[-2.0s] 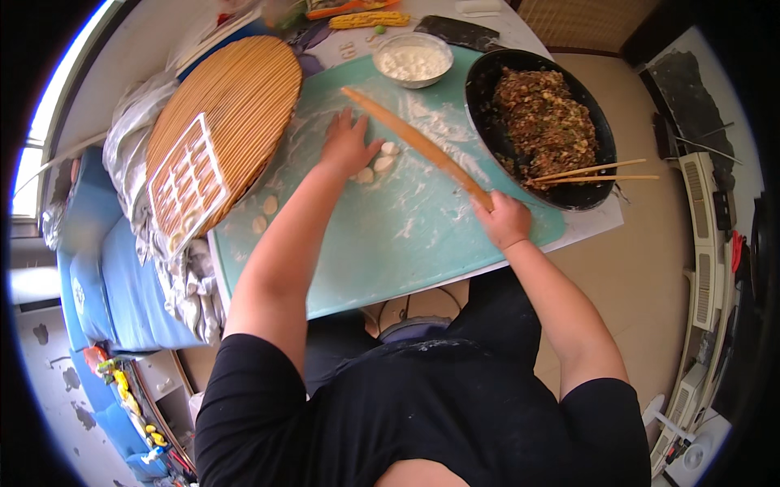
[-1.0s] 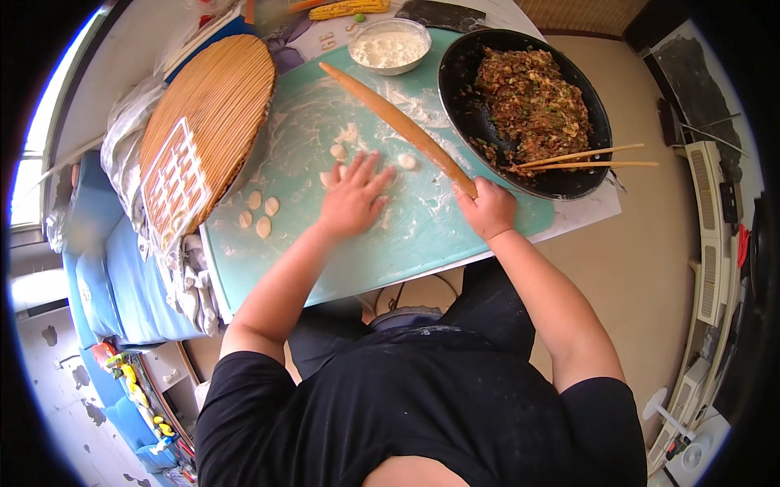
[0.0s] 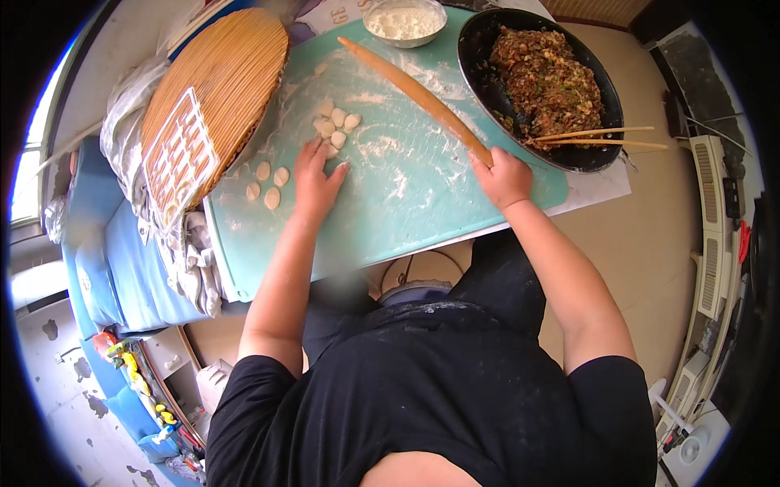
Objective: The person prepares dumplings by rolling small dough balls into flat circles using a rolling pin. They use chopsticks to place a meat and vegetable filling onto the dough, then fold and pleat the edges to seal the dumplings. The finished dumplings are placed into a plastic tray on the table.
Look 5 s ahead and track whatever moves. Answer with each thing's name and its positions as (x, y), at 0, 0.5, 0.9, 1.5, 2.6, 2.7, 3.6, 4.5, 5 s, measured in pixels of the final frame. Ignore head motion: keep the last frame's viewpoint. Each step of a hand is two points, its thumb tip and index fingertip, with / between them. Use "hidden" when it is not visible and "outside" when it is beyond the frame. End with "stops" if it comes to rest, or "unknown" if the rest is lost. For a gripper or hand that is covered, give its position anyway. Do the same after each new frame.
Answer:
small dough piece: (329, 150) (342, 183) (343, 194) (342, 200) (289, 198) stops
small dough piece: (338, 139) (338, 139) (338, 139) (338, 139) (347, 135) (346, 135) (362, 166) (370, 177) (363, 173)
left hand: (342, 166)/(327, 141) (345, 188)/(341, 173) (346, 202)/(344, 185) (353, 152)/(339, 134) (351, 146)/(337, 143) (356, 146)/(340, 140) (363, 180)/(363, 156) (371, 182)/(371, 163) (392, 144)/(383, 114)

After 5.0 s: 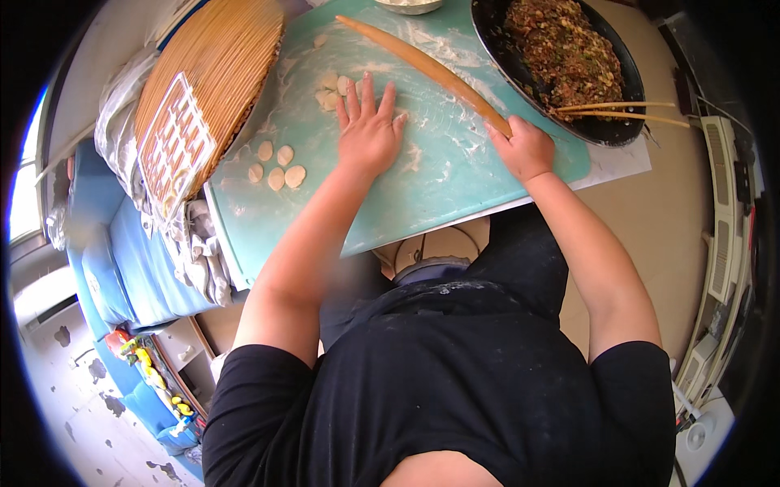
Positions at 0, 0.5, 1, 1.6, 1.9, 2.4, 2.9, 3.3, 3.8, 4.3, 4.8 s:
small dough piece: (373, 146) (334, 149) (293, 155) stops
small dough piece: (331, 101) (329, 100) (363, 122) (374, 132) (369, 135) (360, 130) (316, 158) stops
small dough piece: (322, 96) (322, 96) (322, 96) (322, 96) (322, 95) (323, 93) (323, 92) (377, 137) (364, 131) (376, 142) (306, 140)
left hand: (401, 115)/(390, 84) (326, 114)/(313, 108) (370, 130)/(347, 117) (373, 140)/(367, 124) (371, 106)/(354, 80) (383, 96)/(363, 66) (325, 97)/(315, 85) (378, 146)/(378, 132) (380, 96)/(370, 71) (374, 91)/(362, 68) (330, 111)/(319, 88)

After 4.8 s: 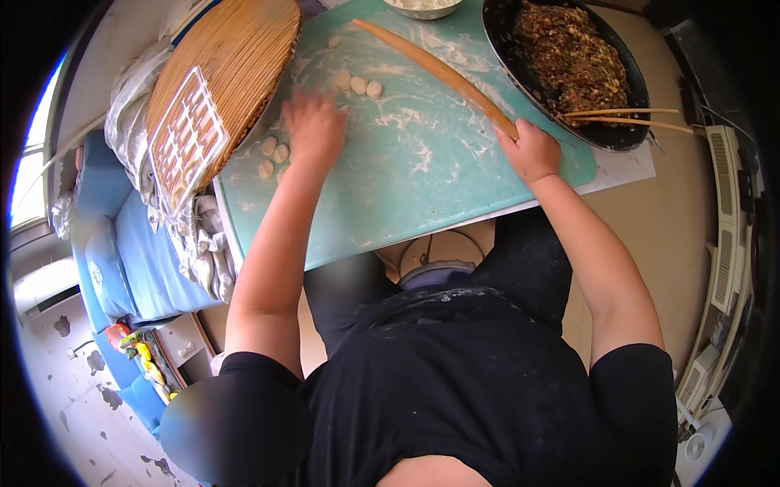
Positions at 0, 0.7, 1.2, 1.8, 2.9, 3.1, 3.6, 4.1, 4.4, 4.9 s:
small dough piece: (317, 140) (282, 133) stops
small dough piece: (374, 89) (377, 95) (387, 139) (394, 135) (337, 138) (328, 139) (321, 137) (313, 135) stops
small dough piece: (344, 80) (344, 80) (344, 80) (344, 80) (344, 80) (344, 80) (341, 97) (396, 148) (400, 148) (406, 149)
left hand: (341, 112)/(330, 90) (374, 110)/(379, 95) (383, 143)/(378, 130) (397, 142)/(383, 123) unknown

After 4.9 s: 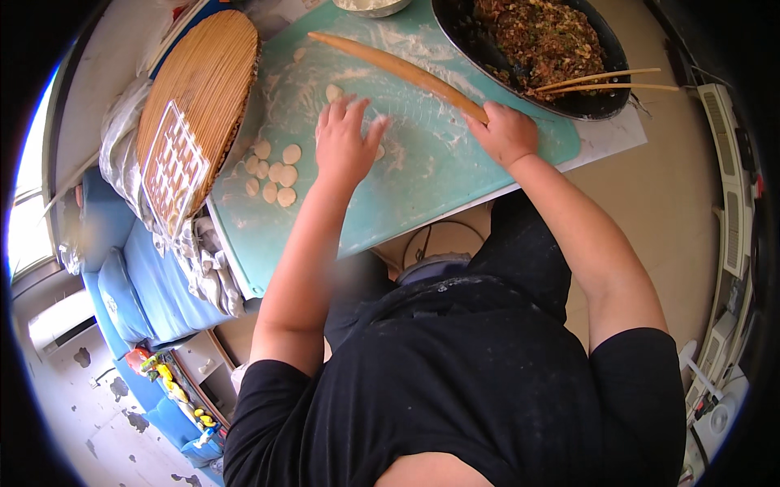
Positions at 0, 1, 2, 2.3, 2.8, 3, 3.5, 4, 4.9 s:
small dough piece: (377, 151) hidden (297, 161) stops
small dough piece: (334, 93) (338, 97) (371, 145) (286, 125) stops
tiny dough piece: (300, 54) (300, 54) (300, 54) (300, 54) (385, 98) (374, 142) (342, 153) (349, 156) (337, 156)
left hand: (382, 121)/(367, 100) (342, 108)/(335, 91) (399, 113)/(387, 83) (309, 102)/(304, 83) (378, 121)/(390, 103) (370, 154)/(377, 141) (346, 164)/(340, 143) (349, 165)/(345, 149) (360, 122)/(348, 95)

